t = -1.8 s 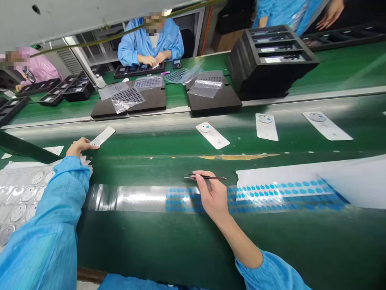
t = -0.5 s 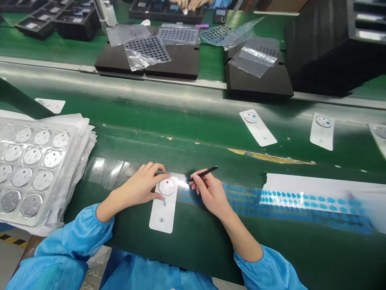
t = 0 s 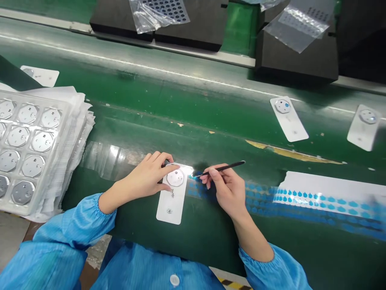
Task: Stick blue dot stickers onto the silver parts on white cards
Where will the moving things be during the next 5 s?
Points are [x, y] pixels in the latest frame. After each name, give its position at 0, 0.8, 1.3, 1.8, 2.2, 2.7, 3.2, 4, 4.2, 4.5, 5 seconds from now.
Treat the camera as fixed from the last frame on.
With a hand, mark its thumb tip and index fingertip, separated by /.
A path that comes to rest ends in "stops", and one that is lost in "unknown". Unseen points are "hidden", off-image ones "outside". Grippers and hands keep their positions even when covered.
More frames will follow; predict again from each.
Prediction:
black tweezers: [220, 168] [203, 164] [203, 164] [202, 163] [202, 163] [203, 165] [211, 169] [237, 176] [206, 177] [206, 176] [196, 186]
white card with silver disc: [173, 193] [174, 194] [174, 193] [174, 193] [174, 193] [175, 193] [175, 189] [175, 190] [184, 190] [188, 193] [177, 190]
blue dot sticker: [194, 177] [183, 179] [183, 179] [183, 179] [183, 179] [182, 179] [181, 174] [181, 176] [185, 172] hidden hidden
left hand: [168, 189]/[178, 169] [170, 186]/[180, 169] [170, 186]/[181, 169] [170, 185]/[181, 169] [171, 185]/[181, 169] [171, 189]/[180, 166] [171, 186]/[177, 165] [177, 187]/[179, 167] [188, 191]/[182, 162] [191, 194]/[189, 168] [187, 179]/[177, 165]
right hand: [209, 168]/[205, 172] [191, 165]/[191, 170] [191, 165]/[191, 169] [190, 164]/[190, 170] [190, 164]/[190, 169] [191, 167]/[190, 170] [198, 170]/[195, 171] [221, 173]/[212, 168] [196, 180]/[189, 175] [190, 178]/[190, 183] [185, 186]/[180, 178]

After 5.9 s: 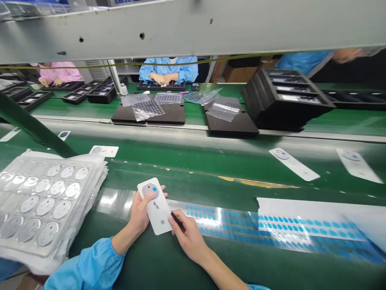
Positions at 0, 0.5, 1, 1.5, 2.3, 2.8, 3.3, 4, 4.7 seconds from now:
black tweezers: [177, 221] [178, 217] [226, 164] [233, 189] [198, 205] [200, 205] [190, 202] stops
white card with silver disc: [156, 206] [154, 203] [210, 159] stops
white card with silver disc: [104, 151] [104, 151] [109, 153] [131, 150] [166, 232] [167, 233] [169, 229] stops
blue dot sticker: [154, 189] [184, 173] [213, 156] stops
blue dot sticker: hidden hidden hidden hidden hidden [184, 218] [175, 217] stops
left hand: [156, 191]/[156, 186] [153, 187]/[154, 184] [131, 150]/[123, 146] [134, 150]/[117, 143] [163, 223]/[171, 204] [164, 226]/[171, 209] [168, 225]/[173, 209] [169, 222]/[173, 208] [167, 226]/[173, 207]
right hand: [169, 219]/[166, 222] [169, 219]/[171, 228] [216, 162]/[218, 167] [230, 188]/[221, 183] [191, 207]/[188, 212] [192, 207]/[190, 212] [181, 203]/[181, 210] stops

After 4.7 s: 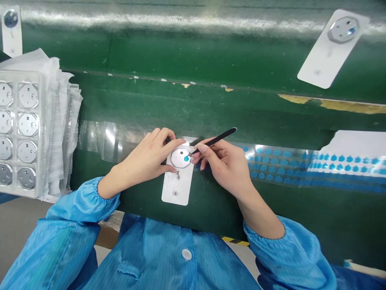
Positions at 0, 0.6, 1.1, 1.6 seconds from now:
black tweezers: [213, 141] [216, 144] [212, 148] [206, 154]
white card with silver disc: [179, 172] [186, 170] [194, 173] [185, 166]
blue dot sticker: [186, 159] [190, 151] [189, 149] [189, 147]
left hand: [173, 166]/[183, 145] [187, 164]/[180, 142] [193, 169]/[186, 145] [188, 155]/[177, 135]
right hand: [198, 145]/[195, 149] [204, 152]/[194, 148] [194, 154]/[192, 160] [190, 162]/[186, 160]

